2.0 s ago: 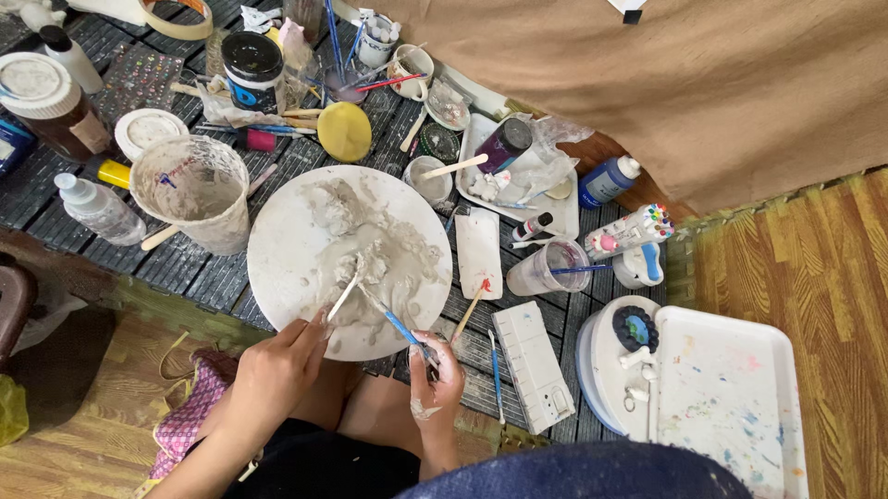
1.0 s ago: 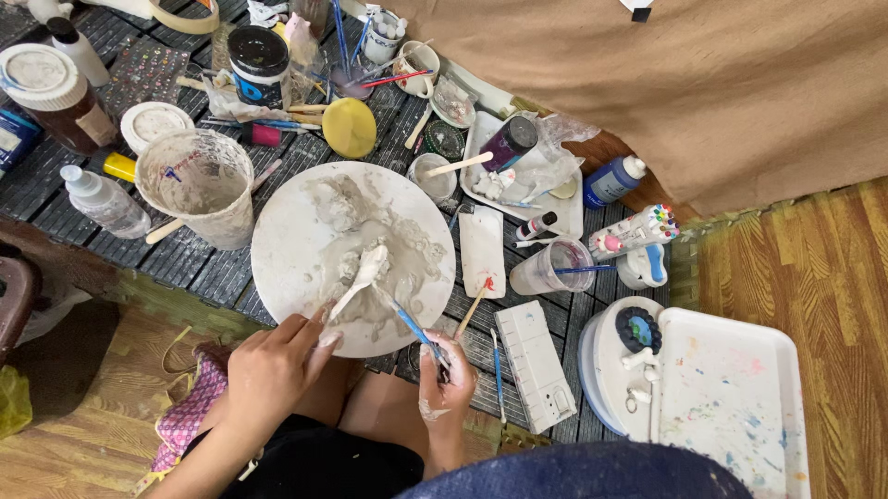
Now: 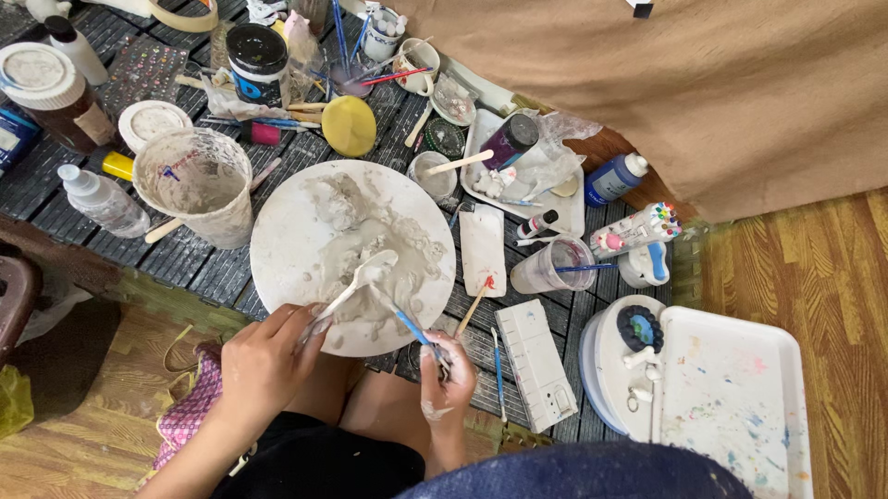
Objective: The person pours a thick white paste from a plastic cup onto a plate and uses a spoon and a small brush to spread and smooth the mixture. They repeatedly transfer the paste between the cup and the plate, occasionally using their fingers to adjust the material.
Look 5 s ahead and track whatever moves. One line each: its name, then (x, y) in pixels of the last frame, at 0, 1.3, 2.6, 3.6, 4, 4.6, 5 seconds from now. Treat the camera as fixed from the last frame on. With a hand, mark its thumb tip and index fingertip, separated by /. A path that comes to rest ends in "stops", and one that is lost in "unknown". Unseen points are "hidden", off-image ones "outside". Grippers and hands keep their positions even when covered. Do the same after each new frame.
white plastic spoon: (350, 290) (353, 306) (295, 273) (329, 286) (344, 297) (341, 299) (338, 300)
small blue-handled paste brush: (409, 323) (432, 302) (437, 308) (417, 318) (420, 313) (410, 314) (413, 314)
left hand: (320, 330)/(311, 318) (327, 337)/(317, 326) (281, 305)/(272, 293) (311, 317)/(296, 314) (322, 329)/(311, 321) stops
right hand: (427, 350)/(430, 335) (437, 332)/(442, 315) (444, 329)/(444, 319) (432, 341)/(437, 328) (436, 335)/(440, 322) (427, 336)/(432, 325) (425, 333)/(432, 322)

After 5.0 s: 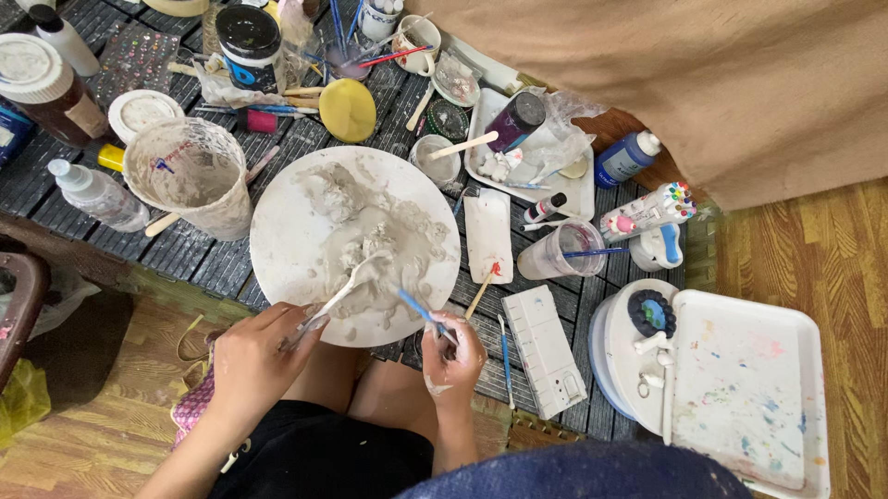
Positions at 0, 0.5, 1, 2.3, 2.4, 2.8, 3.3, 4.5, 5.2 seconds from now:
white plastic spoon: (339, 295) (341, 287) (328, 286) (338, 295) (331, 292) (332, 295) (319, 296) (152, 211) (221, 151)
small blue-handled paste brush: (416, 306) (421, 294) (429, 295) (423, 292) (430, 292) (389, 313) (433, 294) (437, 297) (440, 308)
clear plastic cup of paste: (191, 177) (191, 177) (191, 177) (191, 177) (191, 177) (191, 177) (191, 177) (191, 177) (225, 192)
left hand: (318, 324)/(307, 315) (316, 322)/(309, 308) (305, 316)/(292, 308) (297, 321)/(293, 322) (291, 318)/(289, 318) (297, 321)/(291, 320) (289, 314)/(281, 314) (137, 255)/(109, 248) (254, 215)/(178, 114)
right hand: (430, 325)/(436, 315) (431, 320)/(435, 309) (438, 321)/(445, 309) (431, 316)/(437, 307) (439, 317)/(446, 308) (408, 333)/(414, 323) (443, 318)/(451, 308) (445, 322)/(448, 309) (451, 332)/(454, 320)

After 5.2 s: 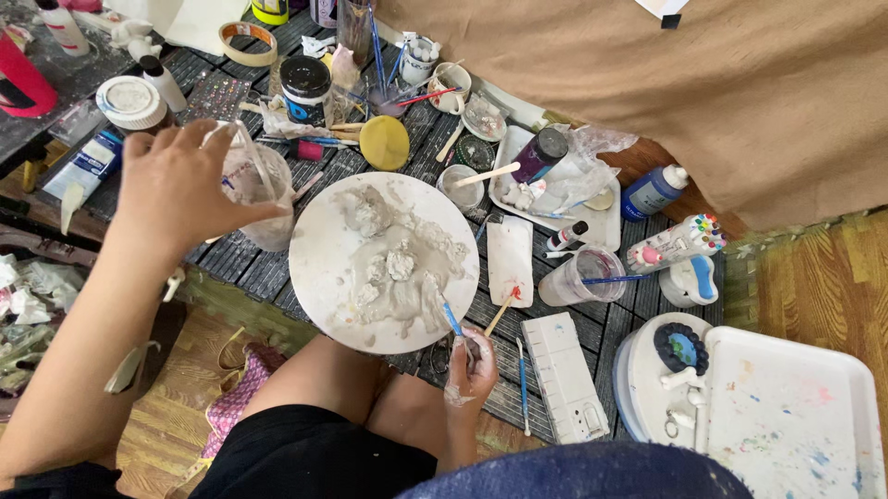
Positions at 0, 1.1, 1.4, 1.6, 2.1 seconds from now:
white plastic spoon: (255, 157) (372, 241) (382, 248) (380, 259) (338, 244)
small blue-handled paste brush: (451, 317) (442, 210) (453, 216) (455, 218) (476, 224)
clear plastic cup of paste: (257, 194) (355, 249) (363, 256) (354, 264) (321, 256)
left hand: (279, 214)/(222, 124) (348, 300)/(348, 175) (356, 309)/(358, 188) (348, 317)/(365, 212) (311, 306)/(308, 206)
right hand: (460, 342)/(464, 330) (387, 277)/(407, 235) (396, 280)/(418, 248) (397, 274)/(417, 250) (425, 268)/(441, 255)

